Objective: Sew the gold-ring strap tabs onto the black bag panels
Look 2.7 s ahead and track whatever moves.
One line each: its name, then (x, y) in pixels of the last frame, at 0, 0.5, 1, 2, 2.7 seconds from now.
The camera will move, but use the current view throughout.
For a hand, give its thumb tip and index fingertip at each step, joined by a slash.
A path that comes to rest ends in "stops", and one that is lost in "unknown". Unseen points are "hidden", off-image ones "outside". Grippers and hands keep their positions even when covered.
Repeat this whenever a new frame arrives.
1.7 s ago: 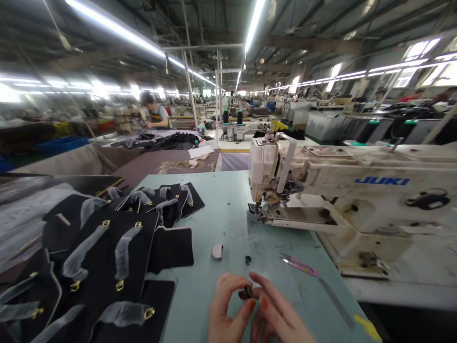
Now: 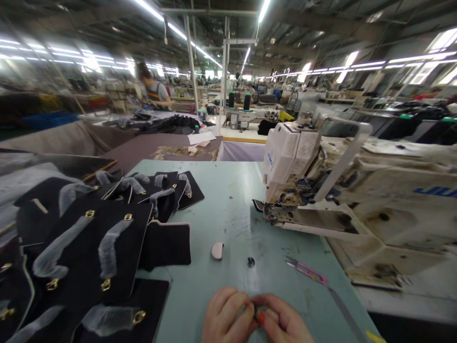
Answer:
small thread bobbin: (256, 311) (251, 301) (247, 293) outside (263, 341)
dark metal bobbin case: (251, 261) (251, 262) (254, 298) outside hidden
left hand: (255, 314)/(254, 310) (235, 298)/(240, 293) (247, 296)/(245, 291) outside outside/(261, 337)

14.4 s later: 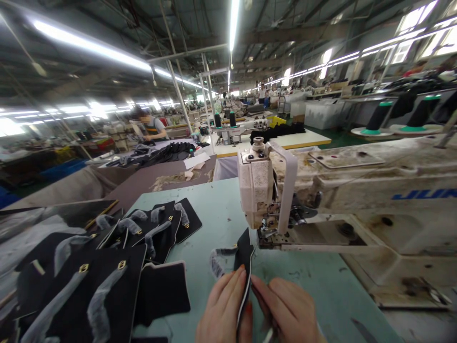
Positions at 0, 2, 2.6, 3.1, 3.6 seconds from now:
pink thread snips: (263, 305) (324, 279) stops
black bag panel with gold-ring strap: (243, 272) (244, 284) (239, 278) (233, 255) (246, 250)
left hand: (245, 305)/(247, 275) (259, 317)/(265, 310) unknown

